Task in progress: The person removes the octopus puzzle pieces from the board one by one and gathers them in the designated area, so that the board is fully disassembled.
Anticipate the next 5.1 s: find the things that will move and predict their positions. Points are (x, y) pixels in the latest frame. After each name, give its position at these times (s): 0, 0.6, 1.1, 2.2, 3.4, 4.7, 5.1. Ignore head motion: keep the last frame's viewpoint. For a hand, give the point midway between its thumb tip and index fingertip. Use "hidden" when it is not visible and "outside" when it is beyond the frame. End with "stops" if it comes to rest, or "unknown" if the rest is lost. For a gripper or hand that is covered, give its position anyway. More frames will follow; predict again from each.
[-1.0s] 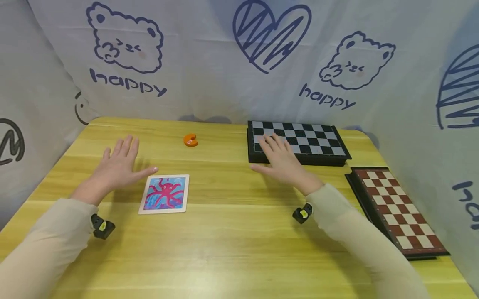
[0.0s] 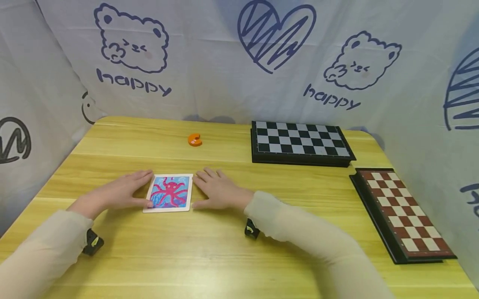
wooden octopus puzzle board: (169, 193) (169, 192) (192, 192) (232, 198) stops
blue corner puzzle piece with pink tentacle: (160, 182) (160, 182) (182, 181) (220, 187) (220, 188) (248, 176) (265, 176)
blue edge puzzle piece with octopus head: (171, 182) (172, 182) (194, 181) (232, 187) hidden (233, 187) (233, 187)
blue corner puzzle piece with pink arc: (183, 182) (184, 182) (206, 181) (243, 187) hidden (244, 187) (244, 187)
blue edge puzzle piece with pink stripe: (157, 192) (158, 192) (181, 191) (220, 197) stops
pink octopus body puzzle piece: (170, 191) (170, 191) (193, 191) (232, 197) stops
blue edge puzzle piece with curved pink tentacles: (182, 192) (182, 192) (205, 191) (244, 198) hidden (244, 198) (244, 198)
left hand: (157, 187) (159, 190) (180, 190) unknown
right hand: (193, 189) (191, 194) (211, 193) (248, 196) (221, 188) (248, 170) (264, 170)

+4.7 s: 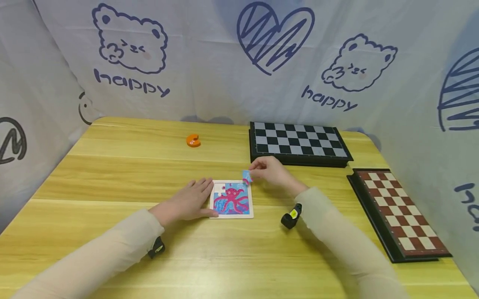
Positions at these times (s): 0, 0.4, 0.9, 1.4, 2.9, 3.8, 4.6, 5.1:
blue corner puzzle piece with pink tentacle: (247, 177) (264, 177) stops
blue edge puzzle piece with octopus head: (232, 188) (232, 188) (232, 188) (232, 188) (230, 187) (231, 185) (273, 175) (285, 177)
right hand: (247, 171) (263, 171) (265, 173) (261, 169) (224, 189) (229, 181) (270, 171) (280, 173)

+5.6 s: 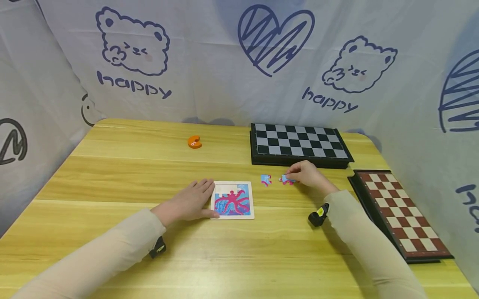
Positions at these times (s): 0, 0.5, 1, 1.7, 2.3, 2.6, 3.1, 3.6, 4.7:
blue corner puzzle piece with pink arc: (243, 189) (243, 189) (243, 189) (243, 190) (245, 189) (244, 185) (250, 183) (290, 174) (310, 180)
right hand: (282, 174) (278, 172) (257, 176) (238, 192) (238, 190) (238, 185) (249, 178) (285, 169) (304, 175)

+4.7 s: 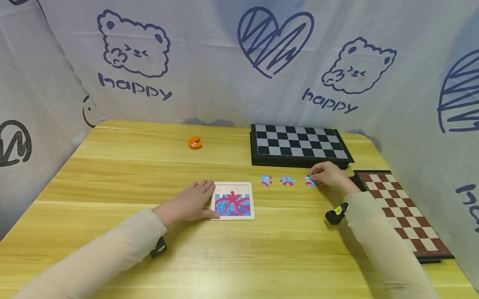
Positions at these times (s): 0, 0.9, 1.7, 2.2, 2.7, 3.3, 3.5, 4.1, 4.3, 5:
blue edge puzzle piece with pink stripe: (221, 199) (221, 199) (221, 199) (221, 199) (221, 199) (222, 198) (221, 197) (238, 195) (255, 195) (268, 198)
right hand: (304, 175) (273, 169) (228, 192) (224, 197) (224, 197) (222, 195) (223, 194) (240, 189) (255, 189) (266, 192)

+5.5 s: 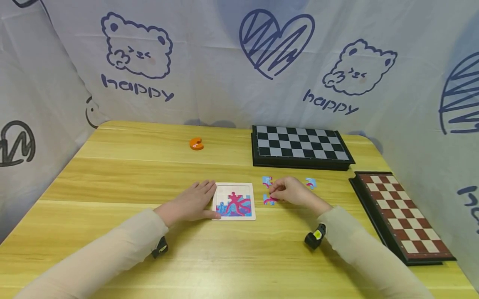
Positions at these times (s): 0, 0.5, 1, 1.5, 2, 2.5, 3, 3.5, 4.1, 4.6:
pink octopus body puzzle piece: (234, 199) (234, 199) (234, 199) (235, 200) (234, 198) (235, 198) (252, 191) (286, 194) (293, 199) (293, 199)
right hand: (267, 192) (251, 190) (234, 196) (233, 197) (233, 196) (234, 190) (252, 184) (283, 186) (290, 191) (288, 190)

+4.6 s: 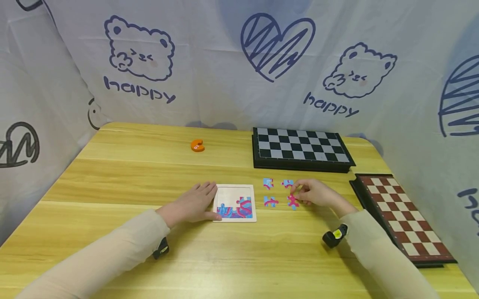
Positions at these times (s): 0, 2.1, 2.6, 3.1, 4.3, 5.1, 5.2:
blue edge puzzle piece with curved pink tentacles: (245, 203) (245, 202) (245, 202) (246, 200) (315, 199) stops
right hand: (289, 192) (243, 199) (243, 201) (245, 201) (311, 194) stops

